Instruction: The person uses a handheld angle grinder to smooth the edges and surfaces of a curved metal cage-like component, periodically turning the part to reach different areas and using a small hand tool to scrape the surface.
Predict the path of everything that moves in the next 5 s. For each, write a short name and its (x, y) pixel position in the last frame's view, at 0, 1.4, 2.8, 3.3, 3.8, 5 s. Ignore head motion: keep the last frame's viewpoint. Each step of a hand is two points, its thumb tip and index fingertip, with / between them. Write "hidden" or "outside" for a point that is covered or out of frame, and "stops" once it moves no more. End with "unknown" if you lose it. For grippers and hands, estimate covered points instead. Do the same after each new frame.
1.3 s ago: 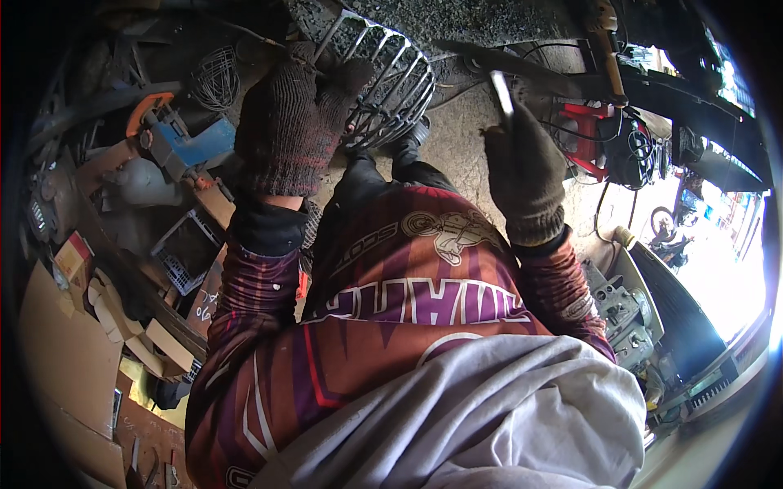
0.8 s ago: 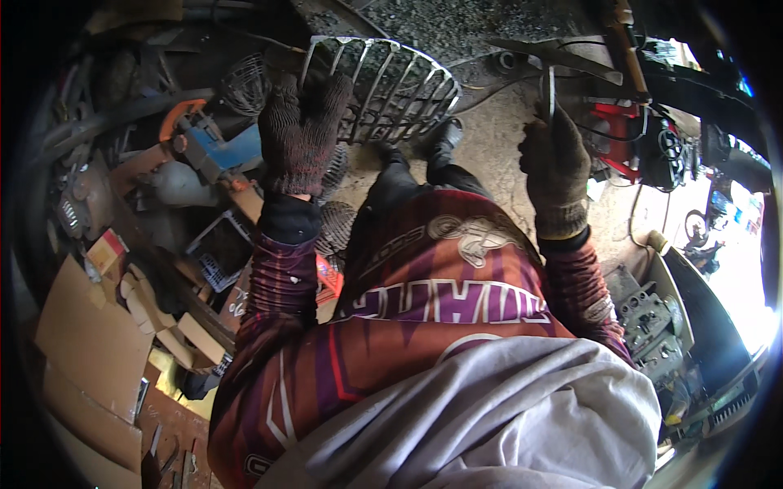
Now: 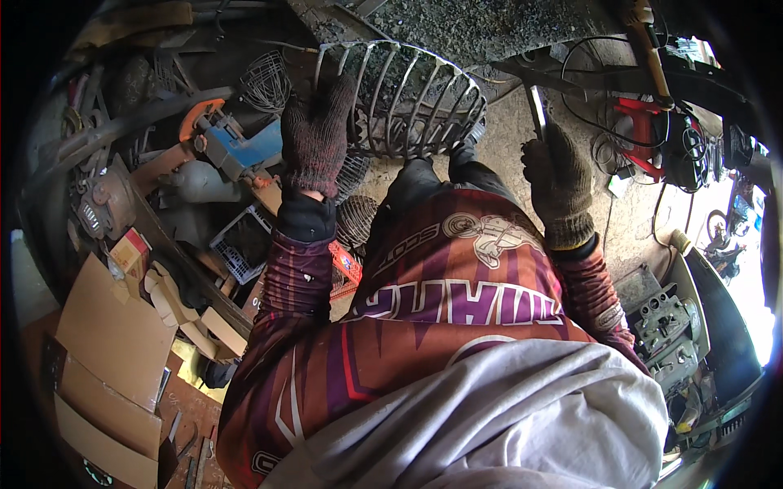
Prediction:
curved metal wire cage: (401, 98) (399, 93) (397, 92) (402, 95) (400, 95) (391, 133)
metal chipping hammer: (535, 98) (474, 92) (484, 81) (511, 76) (501, 78) (505, 72)
left hand: (339, 91)/(341, 78) (366, 92)/(349, 91) (386, 85)/(349, 76) (343, 75)/(360, 45) (343, 62)/(365, 41) (366, 197)/(328, 181)
right hand: (532, 146)/(536, 126) (496, 136)/(489, 100) (497, 125)/(500, 93) (513, 136)/(519, 107) (506, 134)/(503, 106) (515, 128)/(510, 102)

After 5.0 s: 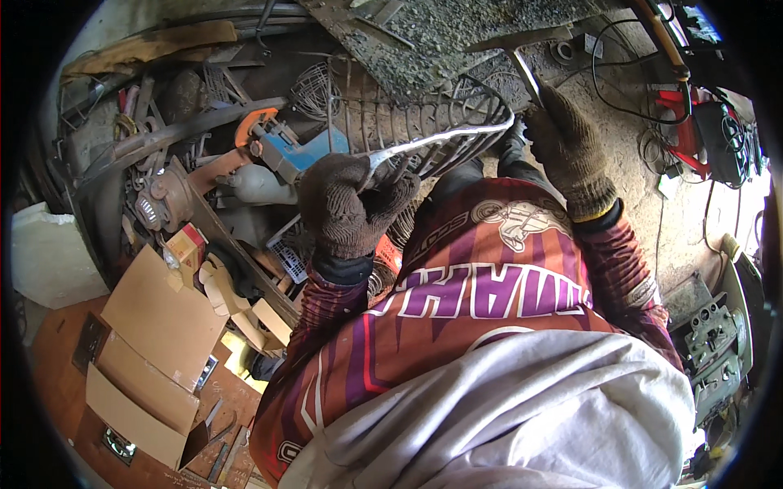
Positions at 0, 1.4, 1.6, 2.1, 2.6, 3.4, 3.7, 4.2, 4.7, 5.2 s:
curved metal wire cage: (418, 125) (423, 118) (417, 118) (416, 109) (416, 95) (418, 94) (428, 101) (422, 94) stops
metal chipping hammer: (519, 61) (523, 69) (524, 67) (521, 68) (526, 67) (529, 69) (567, 41) (602, 77) (552, 65) (536, 74)
left hand: (399, 183)/(364, 169) (371, 76)/(365, 48) (372, 67)/(373, 64) (368, 76)/(369, 85) (369, 84)/(365, 84) (378, 84)/(368, 82) (374, 85)/(372, 79) (354, 94)/(339, 82) (351, 99)/(350, 94) (371, 107)/(351, 90)
right hand: (534, 113)/(530, 90) (535, 120)/(530, 96) (535, 119)/(530, 97) (532, 117)/(526, 96) (532, 119)/(530, 102) (532, 118)/(531, 105) (562, 115)/(569, 74) (573, 128)/(566, 103) (549, 127)/(550, 107) (539, 143)/(543, 115)

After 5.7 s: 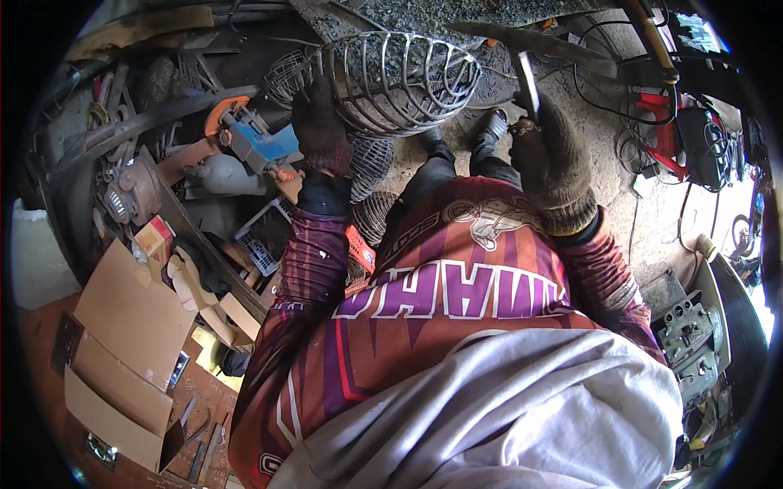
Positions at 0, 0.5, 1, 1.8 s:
metal chipping hammer: (524, 64) (516, 56) (479, 63) (502, 72)
right hand: (523, 124)/(518, 94) (512, 122)/(510, 93) (499, 121)/(501, 81) (496, 126)/(502, 85)

